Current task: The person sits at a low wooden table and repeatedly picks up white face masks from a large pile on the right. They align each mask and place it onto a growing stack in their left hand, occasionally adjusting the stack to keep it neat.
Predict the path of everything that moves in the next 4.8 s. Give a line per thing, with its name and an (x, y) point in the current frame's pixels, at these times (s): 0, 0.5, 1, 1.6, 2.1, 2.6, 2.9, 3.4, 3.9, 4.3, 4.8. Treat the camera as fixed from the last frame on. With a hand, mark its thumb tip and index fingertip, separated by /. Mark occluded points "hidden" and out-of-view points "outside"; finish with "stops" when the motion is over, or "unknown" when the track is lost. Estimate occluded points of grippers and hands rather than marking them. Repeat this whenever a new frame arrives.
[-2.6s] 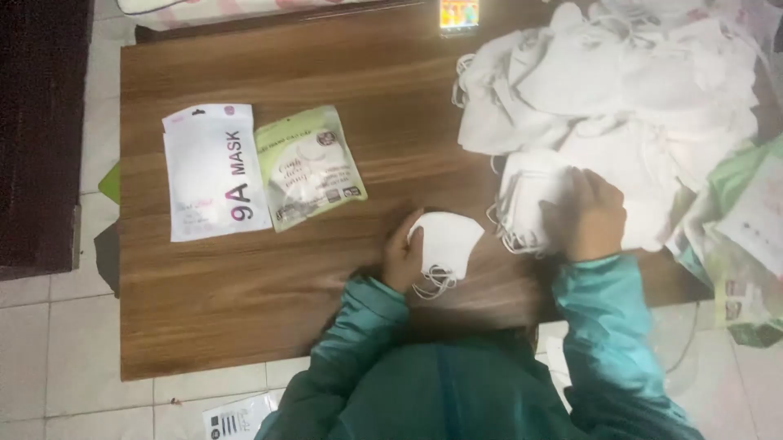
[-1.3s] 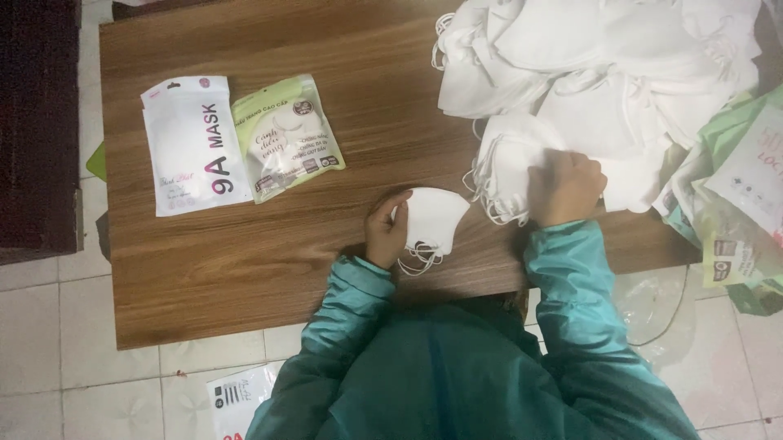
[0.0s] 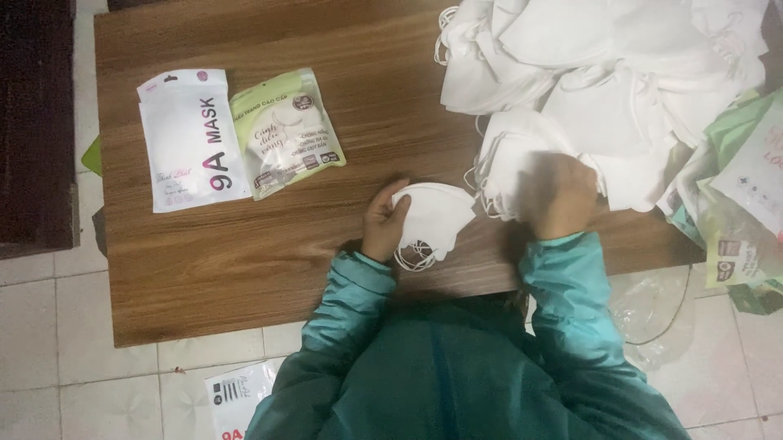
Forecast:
white face mask: hidden (520, 175) (518, 169) (432, 218) hidden hidden hidden hidden hidden hidden hidden
white face mask: hidden hidden hidden hidden (519, 172) (519, 172) (520, 173) (517, 179) (465, 225) (434, 220) hidden
right hand: (530, 169)/(541, 161) (548, 174)/(556, 168) (555, 167)/(554, 165) (459, 195)/(459, 192) (548, 187)/(567, 177) (540, 194)/(562, 186) (537, 199)/(566, 193) (558, 191)/(576, 196) (497, 213)/(500, 211) (468, 213)/(477, 204) (542, 193)/(570, 177)

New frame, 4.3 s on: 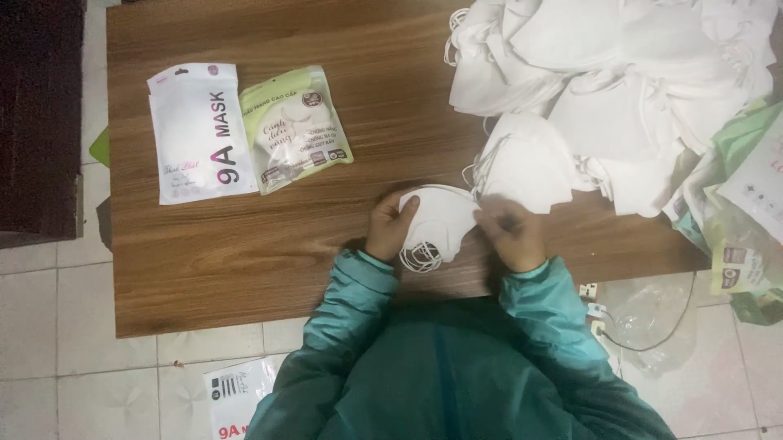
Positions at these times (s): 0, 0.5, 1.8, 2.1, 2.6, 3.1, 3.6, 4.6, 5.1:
white face mask: hidden (522, 177) (442, 220) (444, 219) (436, 219) (444, 228) hidden hidden hidden
white face mask: hidden hidden hidden hidden hidden hidden hidden (501, 191) (435, 220)
right hand: (475, 214)/(483, 206) (548, 197)/(577, 182) (468, 210)/(475, 204) (474, 211)/(486, 198) (442, 222)/(453, 196) (451, 215)/(457, 202) (496, 190)/(511, 168) (534, 181)/(544, 176) (449, 201)/(458, 195)

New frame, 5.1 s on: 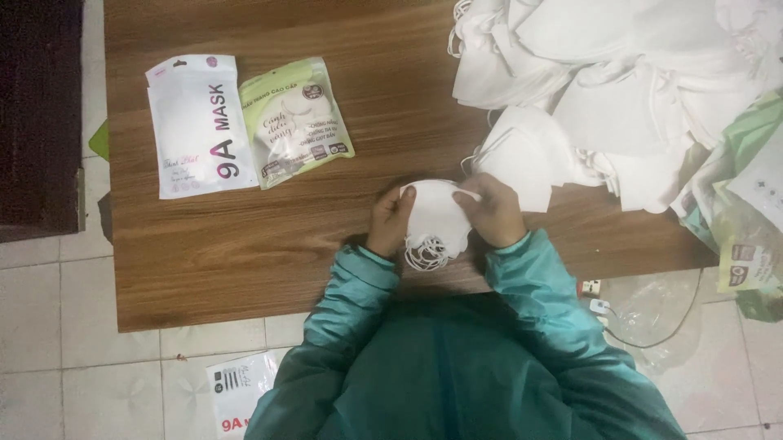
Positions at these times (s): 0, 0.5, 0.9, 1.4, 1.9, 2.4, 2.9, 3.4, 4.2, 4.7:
white face mask: hidden (517, 165) (521, 174) (444, 217) (438, 214) hidden hidden hidden hidden hidden
white face mask: hidden hidden hidden hidden hidden (516, 156) (513, 164) (452, 211) hidden hidden
left hand: (412, 190)/(422, 191) (415, 192)/(420, 186) (415, 191)/(421, 185) (412, 193)/(414, 174) (403, 186)/(407, 178) (423, 199)/(429, 194) stops
right hand: (453, 196)/(462, 189) (522, 181)/(543, 162) (545, 164)/(554, 160) (459, 194)/(468, 189) (454, 191)/(457, 186) (522, 168)/(544, 153) (531, 166)/(544, 159) (456, 196)/(462, 187) (538, 171)/(559, 148) (542, 164)/(555, 153)

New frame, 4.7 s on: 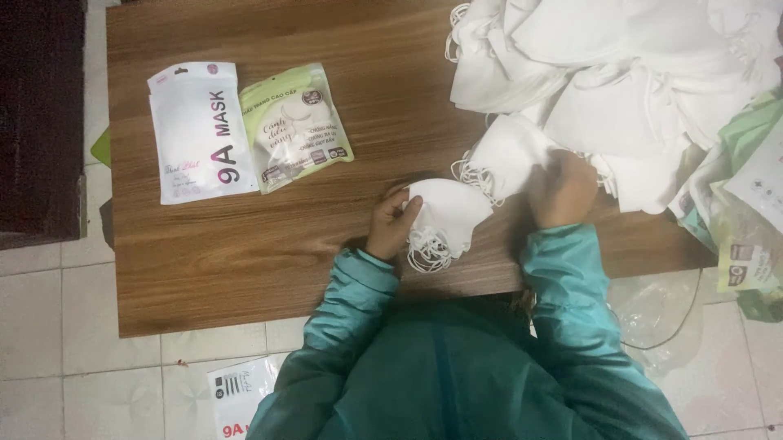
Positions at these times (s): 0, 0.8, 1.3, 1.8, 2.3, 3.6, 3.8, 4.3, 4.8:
stack of white face masks: (445, 216) (434, 227) (434, 227) (433, 224) (476, 183) (489, 166) stops
small stack of white face masks: (511, 155) (464, 220) (421, 216) (352, 217) (360, 220) (425, 220) (446, 217) (443, 220) (431, 222)
white face mask: hidden hidden hidden hidden hidden (467, 210) (455, 213) (447, 217) hidden
left hand: (419, 198)/(425, 196) (420, 209)/(434, 203) (384, 215)/(390, 204) (300, 214)/(314, 205) (308, 215)/(322, 205) (401, 208)/(408, 192) (404, 208)/(412, 191) (409, 218)/(411, 199) (401, 216)/(401, 195)
right hand: (539, 165)/(552, 154) (499, 198)/(504, 192) (465, 206)/(480, 195) (436, 232)/(454, 186) (484, 189)/(512, 167) (471, 203)/(478, 190) (462, 203)/(463, 196) (451, 221)/(458, 203) (522, 150)/(535, 119)

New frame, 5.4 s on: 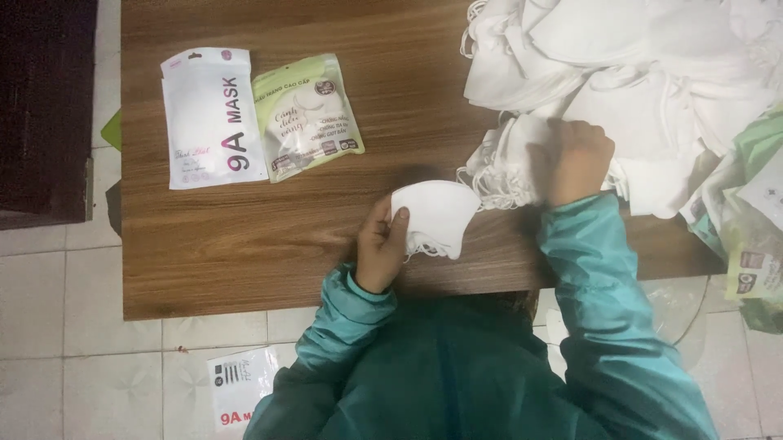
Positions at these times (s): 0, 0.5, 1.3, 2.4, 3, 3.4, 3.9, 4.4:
small stack of white face masks: (436, 215) (429, 212) (450, 232) (442, 230) (442, 230) (430, 218) (441, 230) (439, 227)
white face mask: (538, 152) (491, 225) (455, 232) hidden hidden hidden hidden hidden
white face mask: hidden hidden hidden (532, 160) (530, 165) (502, 215) (449, 231) hidden
left hand: (403, 209)/(407, 189) (406, 201)/(414, 186) (422, 218)/(428, 204) (412, 216)/(420, 201) (414, 215)/(420, 200) (406, 205)/(412, 193) (410, 208)/(425, 199) (412, 213)/(417, 200)
right hand: (534, 148)/(552, 122) (492, 190)/(494, 180) (467, 185)/(474, 185) (545, 159)/(553, 145) (552, 154)/(554, 149) (515, 194)/(512, 180) (451, 206)/(446, 202) (537, 172)/(552, 154)

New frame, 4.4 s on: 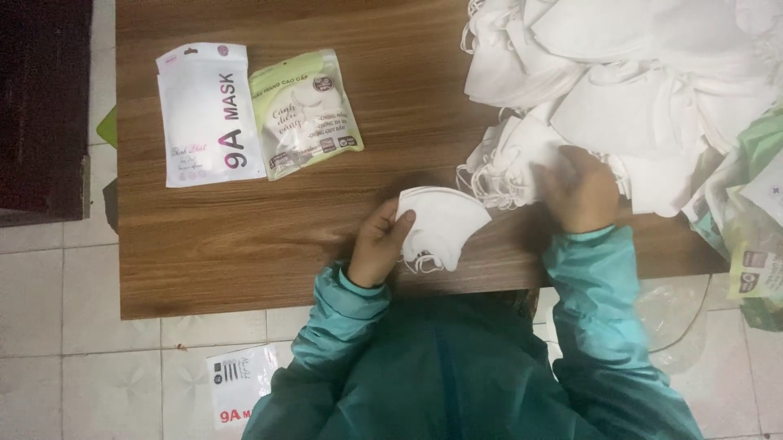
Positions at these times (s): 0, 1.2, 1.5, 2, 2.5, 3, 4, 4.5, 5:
white face mask: (532, 159) (445, 225) (442, 226) hidden hidden hidden hidden hidden hidden
white face mask: hidden hidden hidden hidden hidden (527, 157) (525, 163) (507, 187) (453, 228)
left hand: (413, 211)/(418, 197) (409, 204)/(420, 193) (398, 203)/(421, 203) (407, 210)/(395, 175) (409, 216)/(419, 199) (416, 219)/(419, 198) (413, 214)/(417, 197) (407, 207)/(413, 194) (429, 206)/(434, 199)
right hand: (540, 168)/(555, 150) (468, 202)/(469, 194) (461, 200)/(463, 194) (539, 170)/(550, 164) (594, 152)/(596, 138) (521, 178)/(560, 148) (554, 167)/(560, 165) (537, 178)/(545, 164) (480, 204)/(478, 200)

